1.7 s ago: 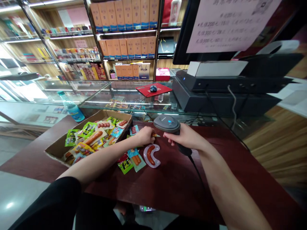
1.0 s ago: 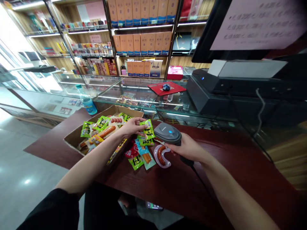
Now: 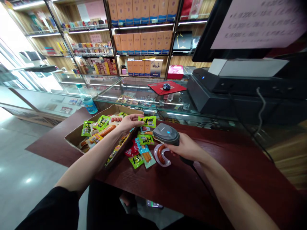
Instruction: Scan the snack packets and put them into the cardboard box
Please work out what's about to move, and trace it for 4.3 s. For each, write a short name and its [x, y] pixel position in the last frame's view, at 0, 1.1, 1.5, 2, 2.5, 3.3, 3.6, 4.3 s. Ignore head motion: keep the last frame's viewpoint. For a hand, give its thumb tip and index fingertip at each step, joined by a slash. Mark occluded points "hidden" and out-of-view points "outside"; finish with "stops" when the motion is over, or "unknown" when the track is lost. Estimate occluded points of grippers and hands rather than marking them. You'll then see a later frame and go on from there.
gray handheld barcode scanner: [168, 136] [171, 135] [172, 133] [183, 129] [184, 129] [172, 135] stops
green snack packet: [148, 121] [115, 106] hidden hidden hidden hidden hidden hidden
yellow sausage snack packet: [160, 138] [160, 138] [160, 138] [160, 138] [161, 130] [145, 124] [145, 124] [137, 117]
left hand: [145, 123]/[144, 117] [115, 107]/[111, 102] [120, 113]/[117, 108] unknown
right hand: [165, 145]/[162, 138] [165, 144]/[165, 139] [167, 142]/[167, 139] [179, 138]/[179, 138] [180, 138]/[181, 138] [168, 145]/[165, 136] stops

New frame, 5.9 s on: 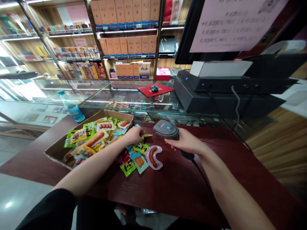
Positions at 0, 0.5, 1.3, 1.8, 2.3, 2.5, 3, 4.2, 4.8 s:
green snack packet: [147, 135] [147, 126] [146, 125] [103, 117] hidden hidden hidden hidden hidden
blue sausage snack packet: [137, 132] [137, 132] [137, 132] [137, 132] [137, 132] [137, 132] [143, 132] [143, 135] [145, 128]
left hand: [143, 137]/[145, 136] [147, 125]/[145, 125] [146, 124]/[144, 124] [102, 111]/[102, 110] [130, 123]/[128, 120] [145, 131]/[144, 126] [143, 135]/[142, 133] [148, 131]/[148, 127] [149, 130]/[145, 128]

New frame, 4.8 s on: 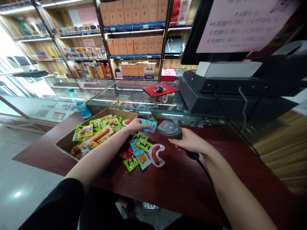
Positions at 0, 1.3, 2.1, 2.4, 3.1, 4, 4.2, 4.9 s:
gray handheld barcode scanner: [171, 131] [166, 135] [171, 132] [172, 131] [174, 130] [176, 129] [176, 129] [170, 132]
blue sausage snack packet: [149, 126] hidden [103, 122] stops
U-shaped sausage pack with red back: [155, 155] [155, 155] [155, 155] [157, 156] [152, 131] [153, 122] [153, 122] [128, 122]
left hand: [152, 129]/[149, 126] [109, 112]/[107, 109] [156, 146]/[156, 140] [154, 168]/[166, 150] [151, 131]/[150, 127] [148, 122]/[146, 117] [148, 121]/[145, 118] [102, 108]/[101, 105]
right hand: [169, 140]/[170, 138] [163, 144]/[164, 141] [170, 141]/[170, 139] [169, 141]/[169, 138] [171, 140]/[172, 139] [174, 139]/[175, 137] [173, 138]/[174, 136] [167, 141]/[168, 138]

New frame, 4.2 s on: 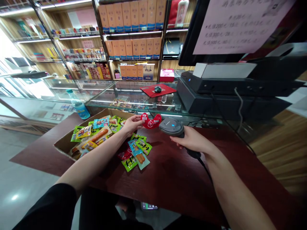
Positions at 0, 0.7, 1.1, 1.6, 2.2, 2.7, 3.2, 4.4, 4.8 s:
gray handheld barcode scanner: [174, 129] [168, 132] [170, 131] [169, 132] [168, 132] stops
U-shaped sausage pack with red back: [151, 122] [126, 122] stops
green snack packet: [144, 146] [144, 146] [144, 146] [144, 146] [147, 147] [151, 143] [150, 129] hidden hidden
left hand: [146, 121]/[143, 118] [100, 108]/[99, 105] [137, 124]/[136, 120] [148, 145]/[146, 138] [145, 145]/[152, 147] [147, 147]/[145, 141] [149, 128]/[143, 127] [98, 105]/[94, 107] [132, 118]/[128, 118]
right hand: [170, 138]/[171, 136] [165, 141]/[166, 138] [167, 141]/[167, 139] [167, 141]/[168, 139] [167, 141]/[167, 139] [167, 141]/[166, 139] stops

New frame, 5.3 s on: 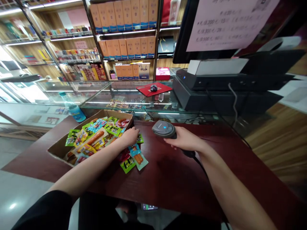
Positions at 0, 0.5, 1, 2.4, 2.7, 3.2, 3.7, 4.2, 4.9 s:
gray handheld barcode scanner: [166, 130] [165, 131] [165, 133] [161, 135] [162, 134] [165, 132] [163, 132] [165, 132] [161, 136]
green snack packet: [140, 139] [142, 136] [145, 126] hidden hidden hidden hidden hidden hidden
blue sausage snack packet: [134, 150] [134, 150] [134, 150] [134, 150] [134, 150] [134, 150] [141, 149] [141, 133] [143, 128]
left hand: [135, 138]/[139, 133] [137, 135]/[140, 133] [142, 128]/[142, 124] [98, 112]/[96, 109] [120, 121]/[118, 118] [146, 143]/[147, 138] [142, 154]/[145, 146] [147, 134]/[139, 131] [147, 126]/[143, 124]
right hand: [165, 140]/[165, 137] [165, 141]/[164, 139] [165, 142]/[164, 139] [160, 144]/[159, 140] [161, 144]/[160, 140] [165, 141]/[164, 139] [164, 142]/[162, 139] [165, 142]/[163, 138] [163, 146]/[159, 141]

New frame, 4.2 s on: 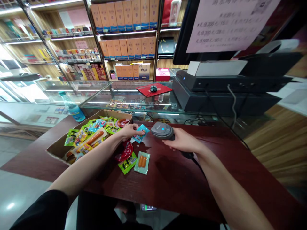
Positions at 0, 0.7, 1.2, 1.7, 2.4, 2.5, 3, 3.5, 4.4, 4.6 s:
gray handheld barcode scanner: [165, 132] [161, 136] [160, 136] [159, 137] [163, 133] [165, 132] [164, 132] [165, 131] [162, 134] [162, 134]
blue sausage snack packet: [141, 133] [142, 128] [142, 128] [108, 118] [114, 132] stops
green twin-sausage snack packet: [142, 162] [142, 162] [142, 162] [142, 162] [142, 162] [142, 162] [144, 163] [141, 136] [143, 128] [143, 128]
left hand: [146, 134]/[138, 131] [146, 126]/[143, 124] [146, 126]/[143, 124] [111, 115]/[111, 113] [148, 133]/[146, 130] [152, 138]/[150, 134] [139, 180]/[150, 158] [146, 138]/[145, 138] [146, 129]/[142, 127] [145, 129]/[141, 127]
right hand: [164, 142]/[162, 138] [163, 146]/[158, 141] [162, 146]/[158, 141] [159, 147]/[157, 142] [163, 143]/[161, 139] [164, 142]/[162, 138] [164, 142]/[162, 139] [165, 141]/[164, 138] [164, 144]/[160, 140] [164, 145]/[161, 141]

